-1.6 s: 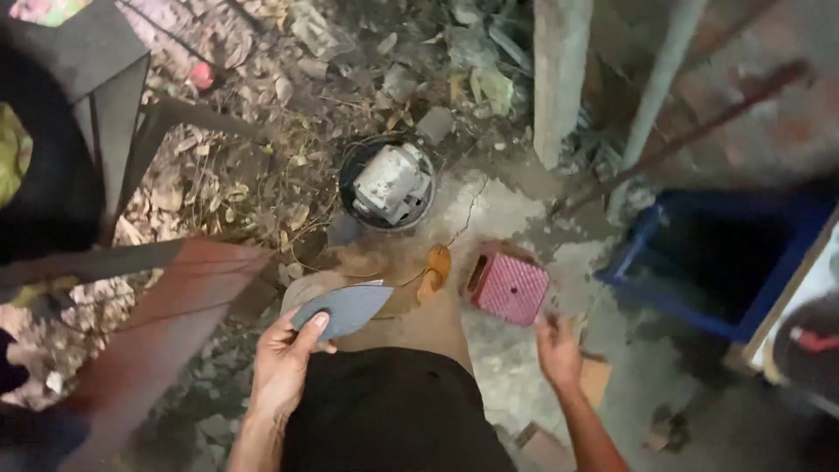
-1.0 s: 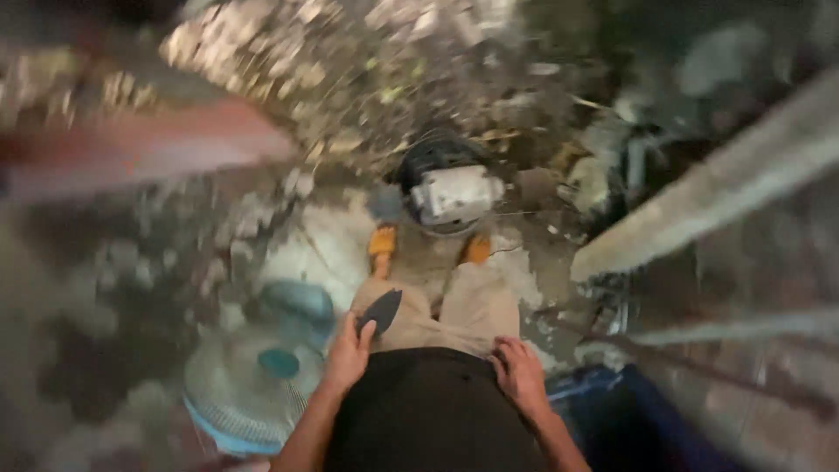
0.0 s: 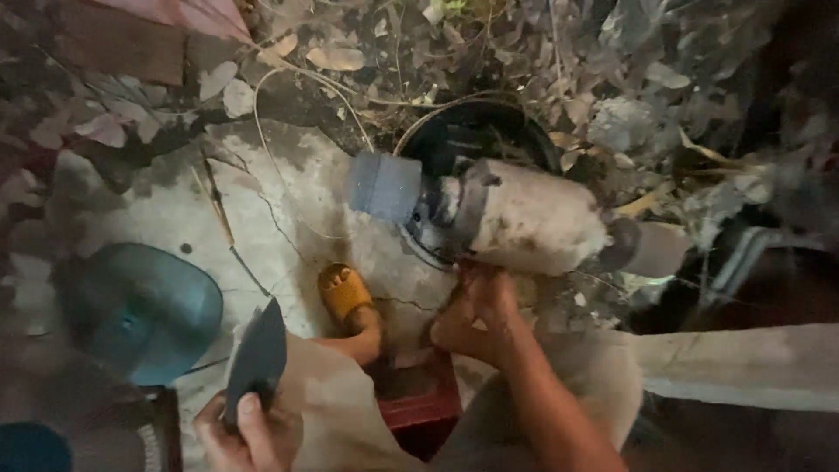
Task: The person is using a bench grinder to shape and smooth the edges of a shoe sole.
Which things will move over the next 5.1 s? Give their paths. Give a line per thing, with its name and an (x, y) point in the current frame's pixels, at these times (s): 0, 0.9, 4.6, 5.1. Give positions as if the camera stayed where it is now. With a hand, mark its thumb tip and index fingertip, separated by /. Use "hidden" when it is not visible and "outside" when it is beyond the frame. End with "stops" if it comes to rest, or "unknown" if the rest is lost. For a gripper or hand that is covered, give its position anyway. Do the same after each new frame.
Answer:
dark gray sole piece: (257, 361) (258, 441) (597, 383) (478, 378)
left hand: (268, 402)/(247, 400) outside/(240, 456) unknown
right hand: (477, 268)/(471, 261) (495, 247)/(487, 231) (592, 380)/(601, 371) (483, 399)/(505, 360)

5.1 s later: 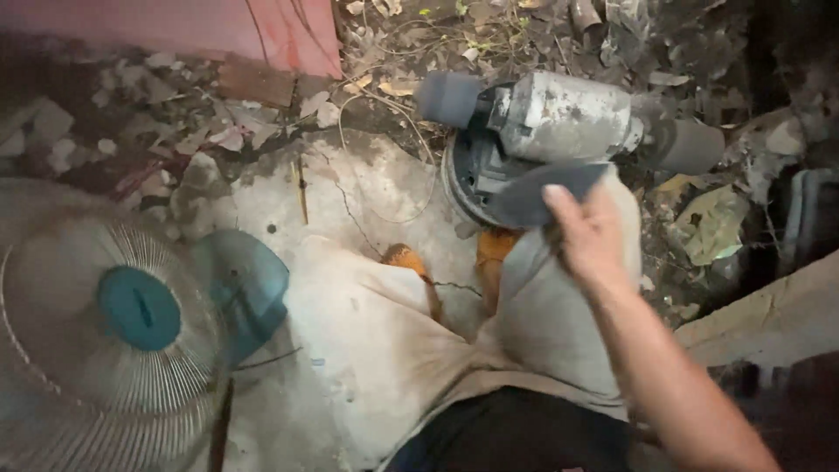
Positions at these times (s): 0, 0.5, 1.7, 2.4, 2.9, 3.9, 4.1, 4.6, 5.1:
dark gray sole piece: (544, 194) (458, 232) (446, 135) (441, 170) (445, 138) (445, 129) (448, 124) (441, 131) (449, 124)
right hand: (552, 191)/(567, 185) (472, 224)/(471, 204) (449, 141)/(449, 121) (447, 171)/(445, 145) (451, 149)/(453, 132) (446, 148)/(461, 135) (448, 136)/(463, 130) (442, 142)/(453, 131) (450, 135)/(455, 117)

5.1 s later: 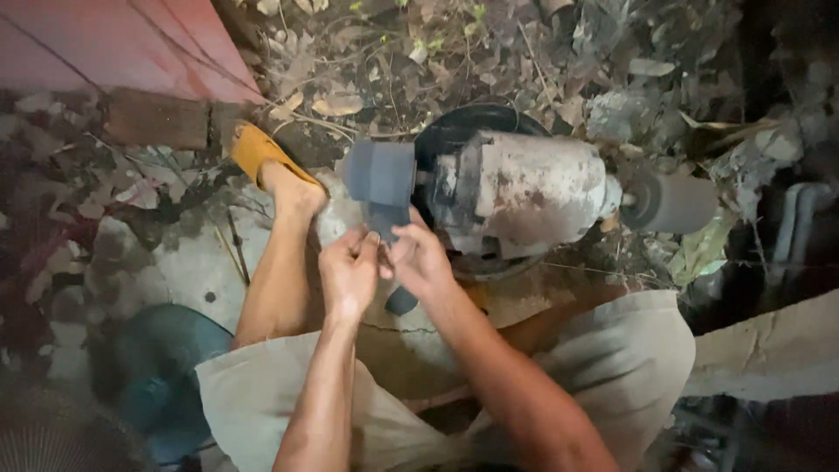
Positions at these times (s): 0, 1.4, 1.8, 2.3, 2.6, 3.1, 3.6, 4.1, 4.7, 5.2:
dark gray sole piece: (387, 219) (390, 254) (386, 229) (384, 237) (377, 262) (385, 214) (387, 220) (391, 229) (372, 296) (380, 266)
left hand: (376, 243)/(385, 255) (363, 275)/(363, 270) (382, 240)/(386, 262) (383, 265)/(372, 252) (379, 286)/(381, 289) (375, 229)/(383, 239) (377, 246)/(385, 256) (385, 255)/(384, 277) (360, 316)/(371, 312) (358, 286)/(351, 277)
right hand: (389, 237)/(393, 213) (410, 252)/(419, 237) (394, 239)/(397, 222) (390, 257)/(384, 234) (384, 267)/(375, 243) (385, 240)/(391, 217) (388, 245)/(394, 209) (394, 246)/(403, 214) (377, 301)/(370, 280) (389, 267)/(394, 255)

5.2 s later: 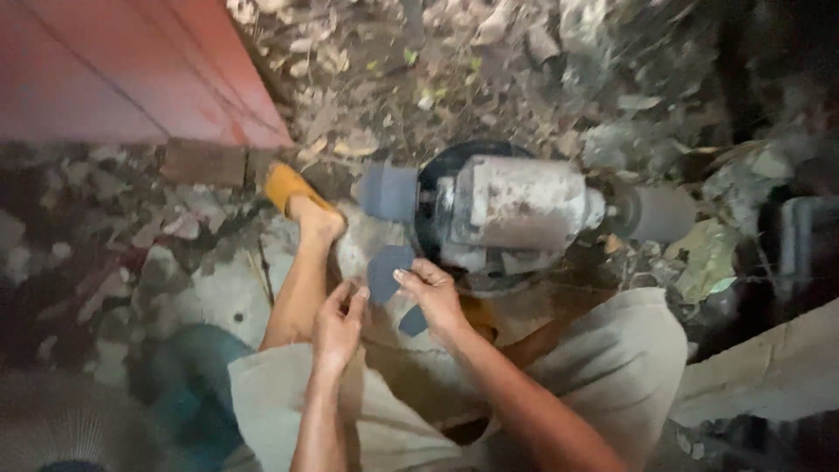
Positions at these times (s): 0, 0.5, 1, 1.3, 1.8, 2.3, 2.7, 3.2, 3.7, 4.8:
dark gray sole piece: (388, 271) (389, 273) (403, 241) (405, 242) (404, 238) (401, 239) (393, 238) (380, 240) (376, 248) (403, 235)
left hand: (368, 286)/(362, 280) (378, 277)/(389, 288) (398, 236)/(397, 244) (398, 237)/(399, 245) (399, 239)/(401, 244) (395, 242)/(402, 243) (389, 246)/(391, 240) (377, 252)/(380, 249) (367, 263)/(375, 268) (395, 238)/(400, 248)
right hand: (396, 271)/(402, 263) (407, 268)/(412, 258) (414, 249)/(417, 255) (415, 247)/(416, 254) (416, 243)/(414, 245) (414, 236)/(413, 238) (410, 229)/(409, 231) (397, 228)/(397, 229) (393, 230)/(393, 233) (415, 234)/(414, 237)

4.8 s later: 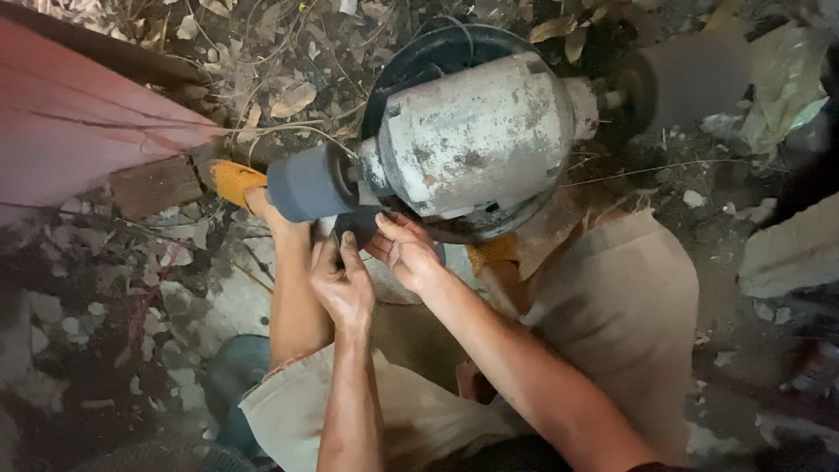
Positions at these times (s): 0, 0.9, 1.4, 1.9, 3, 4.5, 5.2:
dark gray sole piece: (358, 224) (333, 243) (323, 252) (326, 253) (367, 220) (346, 286) (373, 214)
left hand: (344, 238)/(355, 246) (328, 261)/(335, 259) (321, 280)/(329, 281) (322, 279)/(323, 273) (348, 229)/(356, 230) (354, 287)/(344, 285) (349, 223)/(361, 239)
right hand: (374, 213)/(377, 214) (351, 221)/(356, 218) (340, 228)/(343, 223) (342, 230)/(346, 227) (381, 211)/(386, 217) (329, 269)/(320, 263) (386, 206)/(387, 207)

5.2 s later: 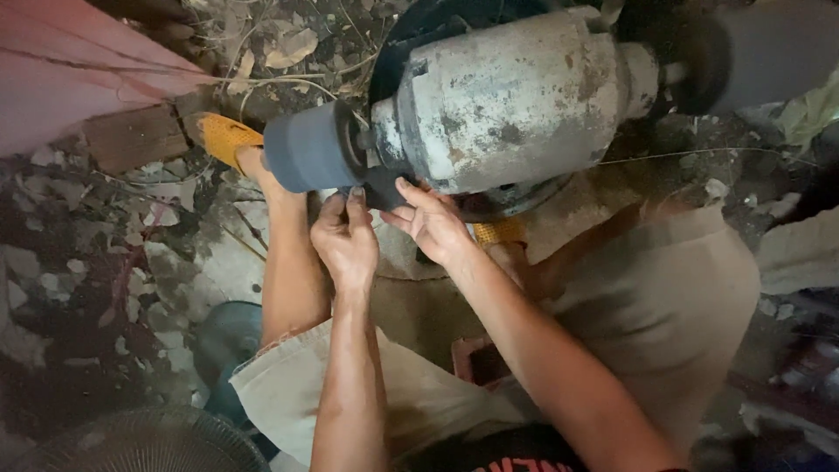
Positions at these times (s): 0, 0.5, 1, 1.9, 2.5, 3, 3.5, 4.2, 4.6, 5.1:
dark gray sole piece: (380, 187) (383, 186) (365, 199) (345, 217) (376, 185) (349, 210) (343, 221) (363, 195) (342, 219) (350, 208)
left hand: (353, 196)/(367, 215) (353, 195)/(366, 211) (338, 217)/(354, 236) (331, 244)/(341, 250) (354, 193)/(363, 205) (338, 232)/(350, 238) (330, 247)/(342, 254) (346, 211)/(358, 224) (333, 249)/(335, 245) (341, 233)/(349, 233)
right hand: (395, 179)/(396, 180) (398, 177)/(395, 178) (375, 188)/(375, 182) (358, 201)/(365, 193) (391, 175)/(388, 170) (368, 190)/(371, 183) (362, 204)/(368, 195) (380, 180)/(383, 175) (356, 198)/(363, 190) (361, 187)/(368, 182)

